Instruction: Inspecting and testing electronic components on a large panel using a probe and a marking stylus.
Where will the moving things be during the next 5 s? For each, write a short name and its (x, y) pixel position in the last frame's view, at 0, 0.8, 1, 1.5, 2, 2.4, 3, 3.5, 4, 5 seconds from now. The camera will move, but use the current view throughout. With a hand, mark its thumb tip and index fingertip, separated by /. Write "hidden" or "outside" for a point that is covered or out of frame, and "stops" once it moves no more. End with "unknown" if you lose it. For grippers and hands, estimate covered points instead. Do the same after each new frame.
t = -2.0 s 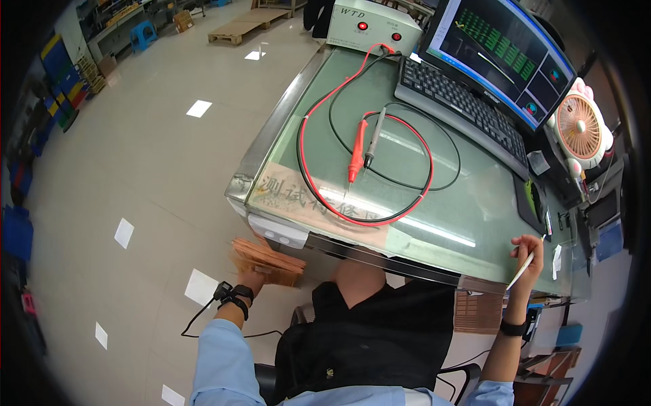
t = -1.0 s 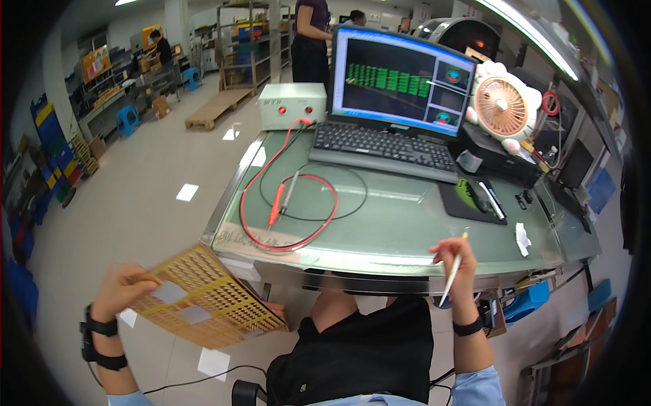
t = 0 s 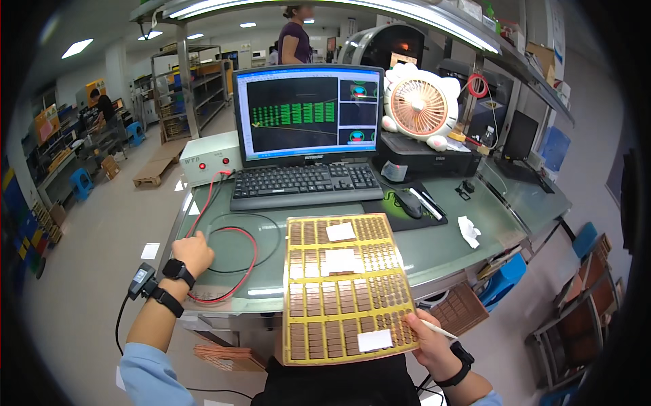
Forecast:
yellow circuit board panel: (344, 287) (321, 272) stops
red test probe: hidden (231, 174) (259, 201) (298, 231) (283, 210) (273, 202) (305, 215) stops
grey test probe: hidden (226, 165) (256, 192) (292, 221) (272, 202) (262, 196) (293, 207) stops
white marking stylus: (435, 328) (367, 254) (340, 241) (369, 223) (350, 221) (345, 226) (360, 220) (357, 221) (359, 220) (376, 185)
larger white paper label: (341, 260) (341, 260) (317, 252) (332, 232) stops
small white paper label: (341, 231) (341, 231) (341, 231) (341, 231) (316, 225) (317, 232) (340, 228) (338, 228) (336, 224) (334, 217)
left hand: (208, 249)/(195, 241) (212, 154)/(227, 157) (260, 184)/(281, 199) (314, 236)/(319, 240) (292, 213)/(298, 213) (280, 204)/(285, 203) (314, 218)/(317, 220) stops
right hand: (410, 315)/(399, 312) (349, 241)/(347, 236) (318, 235)/(318, 236) (340, 216)/(343, 223) (326, 215)/(325, 218) (324, 219)/(323, 220) (344, 212)/(347, 212) (341, 222)/(343, 217) (344, 220)/(346, 216) (364, 178)/(366, 179)

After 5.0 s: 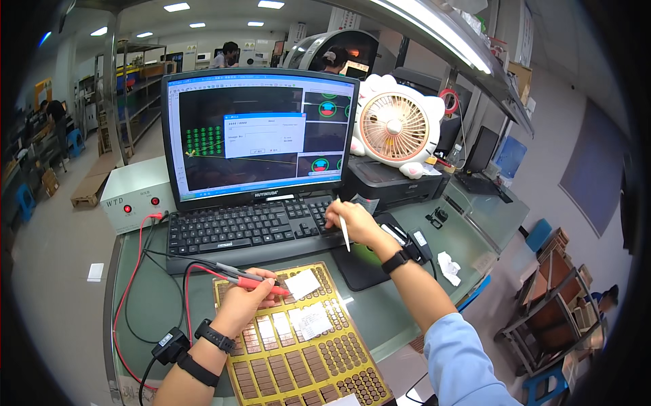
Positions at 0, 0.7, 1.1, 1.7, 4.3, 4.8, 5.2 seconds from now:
white marking stylus: (343, 225) (337, 228) (348, 212) hidden (310, 273) stops
right hand: (328, 218)/(330, 218) (326, 214)/(326, 212) (338, 202)/(337, 202) outside (308, 259)/(314, 259) (309, 258)/(315, 259) (313, 257)/(317, 256)

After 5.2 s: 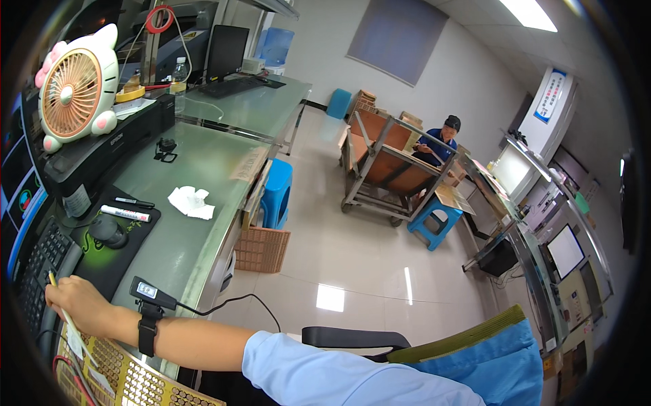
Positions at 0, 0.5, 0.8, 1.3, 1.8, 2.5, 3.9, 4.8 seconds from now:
red test probe: hidden hidden hidden (87, 382) hidden hidden (56, 357) (60, 357)
grey test probe: hidden (89, 388) (89, 388) (86, 370) hidden hidden hidden hidden
white marking stylus: (71, 323) (92, 312) (86, 311) (90, 317) (82, 308) (70, 258) (84, 312) (67, 254)
right hand: (60, 308)/(60, 306) (70, 304)/(64, 294) (65, 304)/(62, 300) (72, 315)/(68, 309) (69, 316)/(70, 304) (58, 257)/(58, 254) (77, 327)/(74, 314) (54, 253)/(56, 251)

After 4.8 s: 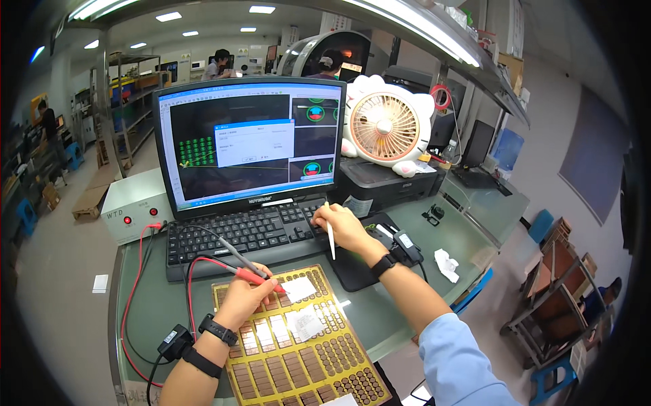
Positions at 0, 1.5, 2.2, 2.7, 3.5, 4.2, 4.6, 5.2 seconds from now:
red test probe: (259, 280) (263, 280) (264, 280) (263, 279) (259, 279) (259, 277) (227, 274) (218, 272)
grey test probe: (242, 259) (247, 257) (248, 258) (247, 254) (243, 257) (242, 257) (215, 247) (204, 253)
white marking stylus: (330, 231) (342, 231) (313, 251) (312, 245) (339, 238) (349, 234) stops
left hand: (275, 280)/(270, 277) (278, 281)/(274, 279) (280, 280)/(275, 277) (279, 279)/(274, 276) (275, 278)/(270, 275) (271, 275)/(269, 274) (238, 259)/(244, 272) (226, 261)/(234, 259)
right hand: (317, 222)/(318, 222) (338, 216)/(339, 217) (298, 239)/(297, 238) (298, 234)/(298, 233) (328, 225)/(327, 222) (348, 217)/(346, 214) stops

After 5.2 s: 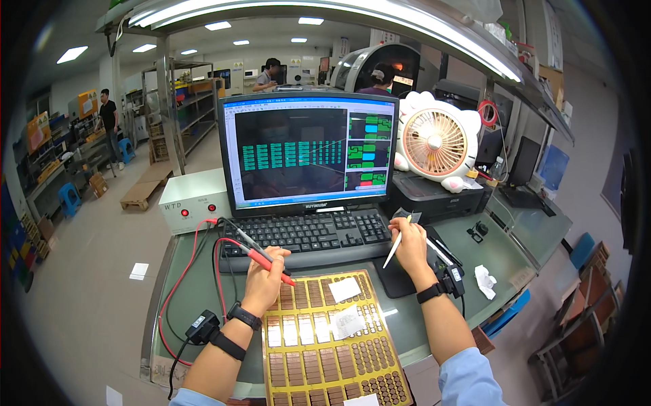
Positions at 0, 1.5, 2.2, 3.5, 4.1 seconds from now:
red test probe: (271, 267) (274, 257) (276, 248) (266, 284) (269, 283)
grey test probe: (258, 249) (269, 238) (277, 231) (265, 258) (268, 260)
white marking stylus: (396, 244) outside (392, 398) (356, 285) (366, 275)
small white paper label: (344, 289) (344, 289) (344, 289) (337, 288) (356, 273)
left hand: (279, 257)/(286, 256) (286, 250)/(289, 269) (292, 246)/(290, 263) (289, 279)/(286, 297) (289, 280)/(285, 293)
right hand: (394, 230)/(394, 224) outside/(356, 403) outside/(365, 395) (335, 285)/(338, 276) (352, 285)/(358, 267)

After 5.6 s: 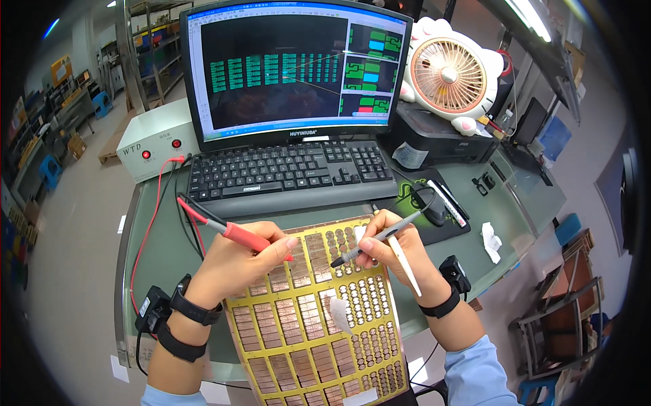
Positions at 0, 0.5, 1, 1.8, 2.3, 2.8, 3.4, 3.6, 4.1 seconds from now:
red test probe: (255, 242) (263, 251) (265, 256) (270, 259) (271, 259) (269, 261) (266, 260) (269, 261) (272, 264)
grey test probe: (378, 238) (377, 241) (373, 244) (373, 251) (374, 252) (370, 252) (368, 257) stops
white marking stylus: (400, 256) (395, 259) (390, 262) (391, 269) stops
left hand: (294, 242)/(284, 251) (304, 260)/(282, 251) (305, 265)/(284, 253) (308, 269)/(285, 258) (310, 273)/(288, 261) (307, 275)/(284, 265) (308, 280)/(285, 265) (308, 282)/(286, 267) (308, 281)/(289, 271)
right hand: (361, 242)/(367, 240) (359, 246)/(367, 242) (353, 249)/(363, 246) (351, 256)/(361, 254) (351, 257)/(361, 255) (348, 259)/(358, 256) (348, 266)/(358, 262) stops

